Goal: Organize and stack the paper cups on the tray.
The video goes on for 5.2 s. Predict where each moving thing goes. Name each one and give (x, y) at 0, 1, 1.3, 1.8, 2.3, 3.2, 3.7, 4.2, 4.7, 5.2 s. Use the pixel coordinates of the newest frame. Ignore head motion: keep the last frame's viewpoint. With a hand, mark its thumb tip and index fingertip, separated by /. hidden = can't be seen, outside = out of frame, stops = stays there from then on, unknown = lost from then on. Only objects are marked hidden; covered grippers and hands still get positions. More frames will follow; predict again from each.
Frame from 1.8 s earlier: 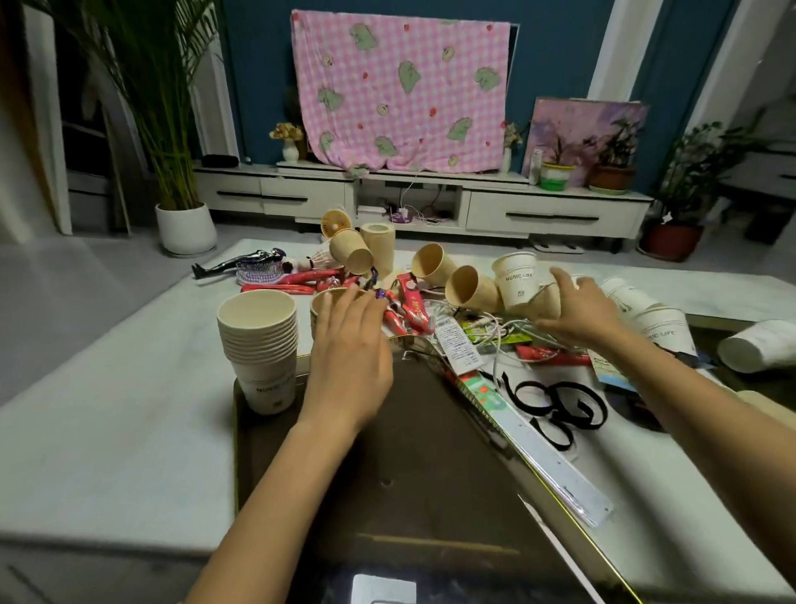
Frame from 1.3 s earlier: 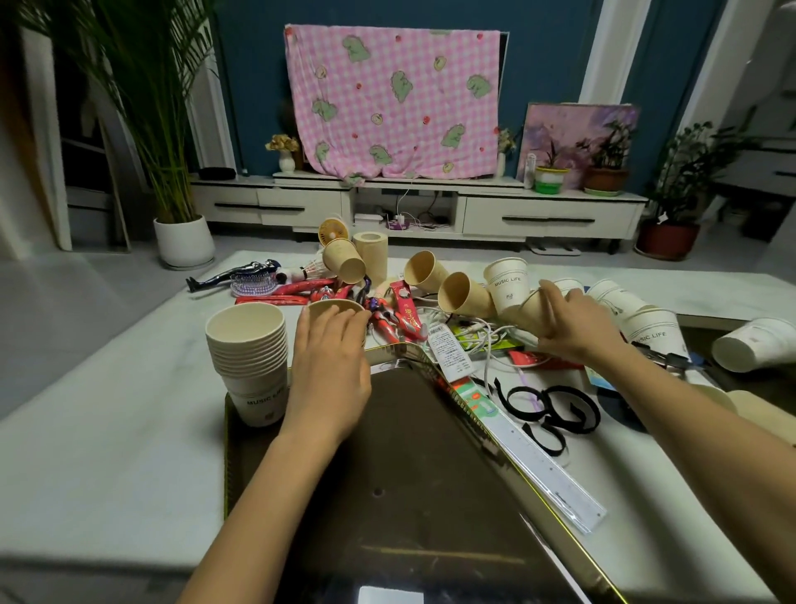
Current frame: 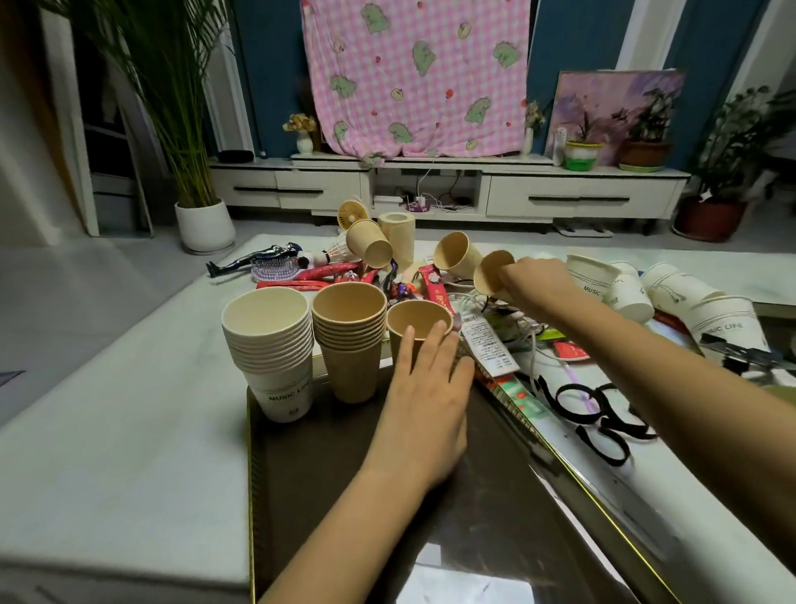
brown paper cup: (494, 274) (415, 322) (415, 322) (415, 322) (415, 322) (415, 322) (415, 322) (415, 322) hidden hidden
white paper cup: outside outside (790, 419) outside (603, 348) (264, 314) stops
brown paper cup: outside outside outside outside outside outside (794, 449) (509, 286) (416, 317) (416, 317)
white paper cup: (590, 276) (590, 276) (590, 276) (590, 276) (590, 276) (590, 276) (590, 276) (590, 276) (590, 276) (569, 291)
left hand: (459, 391)/(471, 343) (467, 368)/(475, 355) (510, 380)/(517, 367) (497, 364)/(508, 352) (469, 406)/(471, 391) (375, 389)/(385, 394) (500, 398)/(499, 409) (434, 426)/(436, 419) (451, 394)/(458, 382) (464, 405)/(466, 399)
right hand: (504, 286)/(512, 275) (580, 343)/(567, 320) (794, 408)/(771, 351) outside (643, 297)/(637, 288) (456, 297)/(454, 294) outside/(792, 401) (569, 255)/(530, 216) (462, 260)/(459, 264) (580, 265)/(579, 276)

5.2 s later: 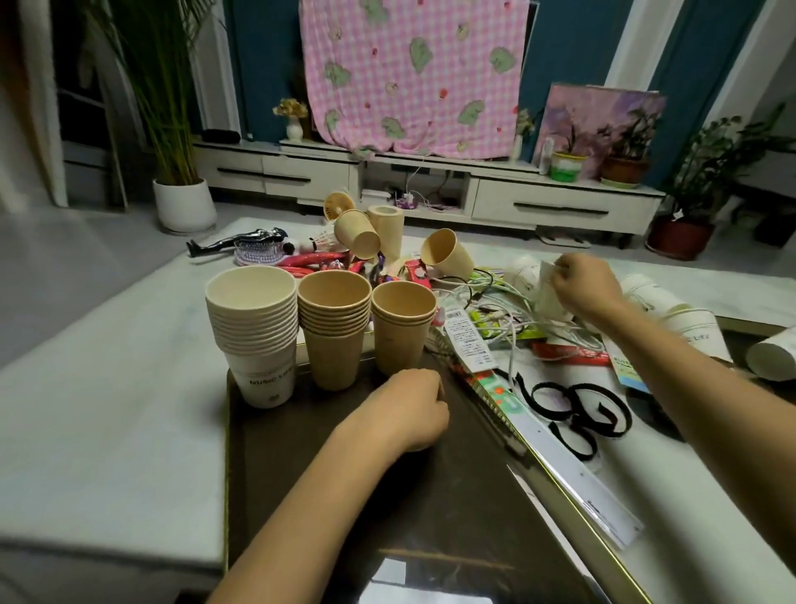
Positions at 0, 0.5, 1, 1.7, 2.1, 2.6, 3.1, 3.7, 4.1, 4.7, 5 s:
white paper cup: (550, 293) (261, 223) (248, 286) (248, 286) (248, 286) (248, 286) (248, 286) hidden hidden hidden hidden
brown paper cup: (446, 254) (446, 254) (446, 254) (446, 230) (412, 282) (403, 301) stops
white paper cup: (597, 301) (597, 301) (597, 301) (597, 301) (597, 301) (583, 294) (602, 319) (349, 215) (221, 248) hidden hidden
left hand: (444, 397)/(445, 392) (441, 400)/(431, 394) (413, 349)/(426, 345) (428, 335)/(441, 316) (363, 253)/(374, 235) (445, 334)/(460, 309) (452, 292)/(462, 277) (274, 217)/(295, 185) (171, 187)/(189, 175) (293, 216)/(282, 207) (305, 228)/(302, 226)
right hand: (562, 269)/(560, 280) (274, 214)/(267, 208) (394, 195)/(379, 194) (448, 245)/(449, 238) (424, 276)/(417, 269) (560, 279)/(566, 254) (580, 285)/(571, 274) (376, 186)/(366, 166) (238, 243)/(221, 221) (367, 227)/(374, 216) (346, 245)/(363, 227)

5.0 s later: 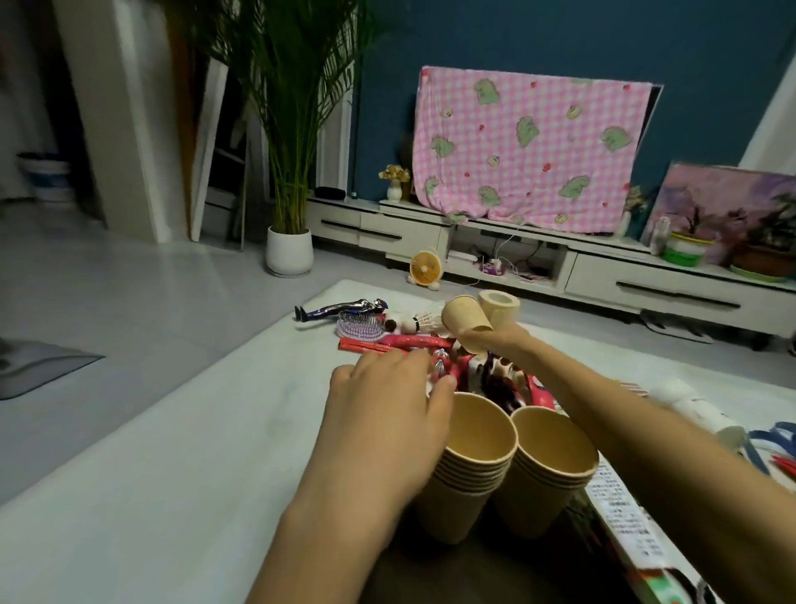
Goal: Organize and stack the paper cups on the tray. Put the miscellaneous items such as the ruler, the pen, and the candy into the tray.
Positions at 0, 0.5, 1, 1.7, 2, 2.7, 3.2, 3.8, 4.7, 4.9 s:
brown paper cup: (466, 320) (464, 321) (465, 319) (567, 392) (559, 431) (546, 434) stops
left hand: (453, 355)/(440, 341) (451, 347)/(437, 339) (443, 350)/(432, 347) (590, 382)/(580, 385) (608, 454)/(577, 479) outside/(715, 591) outside/(705, 603) outside outside outside
right hand: (458, 338)/(477, 317) (463, 335)/(496, 311) (465, 330)/(486, 338) (672, 383)/(656, 367) (734, 477)/(728, 467) outside outside outside outside outside

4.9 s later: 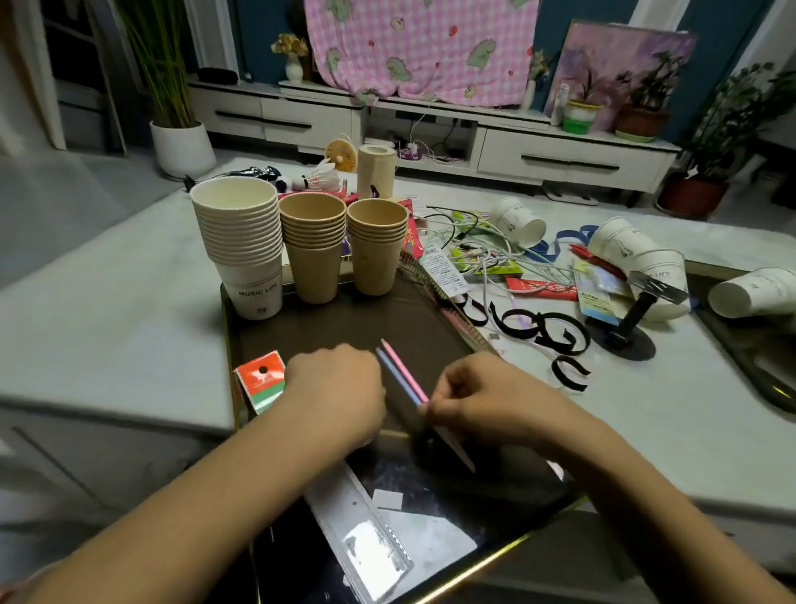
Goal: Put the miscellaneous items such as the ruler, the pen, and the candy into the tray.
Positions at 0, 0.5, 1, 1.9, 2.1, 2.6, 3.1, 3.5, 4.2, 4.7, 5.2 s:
blue and pink thin pens: (413, 389) hidden hidden (327, 482) stops
thin pink pen: hidden (478, 310) (505, 329) (394, 446) (375, 467) stops
thin purple pen: hidden hidden hidden hidden (476, 321) (496, 318) (391, 396) (405, 429) stops
thin pink pen: hidden hidden hidden hidden hidden hidden hidden hidden (506, 320) (505, 303) (423, 460)
left hand: (378, 381)/(358, 370) (389, 330)/(384, 335) (399, 363)/(393, 367) (390, 320)/(403, 312) (429, 375)/(429, 360) (425, 377)/(424, 361) (383, 329)/(398, 321) (385, 340)/(397, 339) (401, 355)/(403, 352) (402, 353)/(404, 345) (405, 352)/(409, 338)
right hand: (413, 406)/(438, 422) (478, 339)/(491, 361) (516, 347)/(517, 342) (463, 307)/(459, 313) (475, 328)/(480, 337) (507, 318)/(507, 322) (387, 389)/(375, 367) (424, 409)/(445, 414) (490, 318)/(496, 318) (510, 311)/(538, 323) (521, 297)/(525, 313)

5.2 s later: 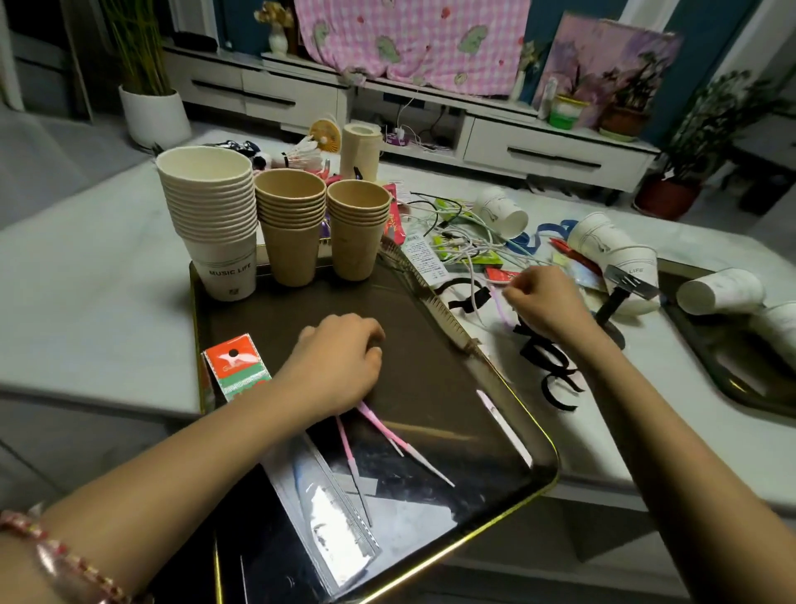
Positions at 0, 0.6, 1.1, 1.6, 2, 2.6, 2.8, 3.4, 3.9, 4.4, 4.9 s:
clear ruler with white label: (423, 259) (423, 259) (423, 259) (423, 259) (423, 259) (423, 259) (423, 259) (410, 241) (314, 196) (102, 320) (104, 358)
thin purple pen: (500, 305) (514, 285) (258, 325) (258, 325) (258, 325) (258, 325) (258, 325) (231, 323) (174, 346) stops
dark tray with gold rim: (363, 399) (363, 399) (367, 404) (308, 379) (239, 342) (215, 313) stops
left hand: (381, 339)/(387, 325) (383, 351)/(384, 331) (355, 321)/(359, 301) (326, 343)/(327, 317) (263, 308)/(264, 281) (228, 293)/(242, 260) (221, 302)/(242, 259) (271, 317)/(292, 296) (173, 247)/(190, 261) (129, 246)/(153, 240) (229, 293)/(245, 281)
right hand: (500, 288)/(503, 304) (511, 274)/(525, 295) (456, 358)/(470, 330) (411, 322)/(413, 328) (349, 282)/(349, 285) (328, 265)/(328, 271) (350, 229)/(360, 254) (432, 249)/(433, 233) (354, 215)/(356, 205) (118, 330)/(140, 327) (287, 208)/(280, 216)

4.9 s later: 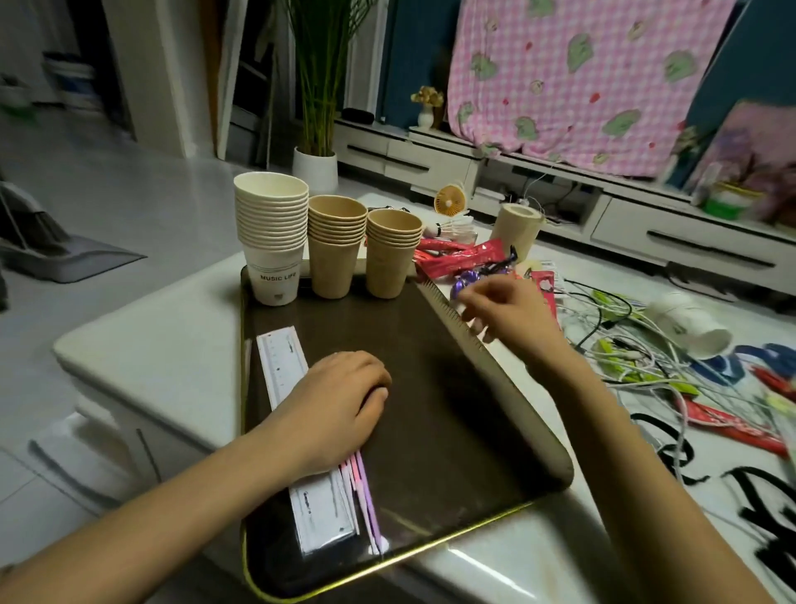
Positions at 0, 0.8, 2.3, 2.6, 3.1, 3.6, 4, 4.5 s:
red candy packet: (545, 290) (543, 266) (308, 329) stops
red action figure: (500, 294) (500, 294) (453, 285) (363, 337) (378, 354) (378, 351) (365, 358) (362, 374)
purple and black action figure: (479, 276) (479, 276) (479, 276) (479, 276) (477, 286) (474, 300) (528, 218) (405, 356)
left hand: (392, 376)/(405, 364) (379, 337)/(389, 325) (377, 333)/(361, 287) (417, 371)/(421, 330) (414, 383)/(426, 347) (412, 384)/(426, 345) (411, 371)/(412, 361) (373, 343)/(375, 348)
right hand: (461, 293)/(455, 302) (534, 255)/(530, 251) (501, 216)/(489, 235) (412, 342)/(426, 365) (461, 307)/(447, 274) (467, 300)/(465, 294) (524, 196)/(543, 185) (381, 282)/(401, 311)

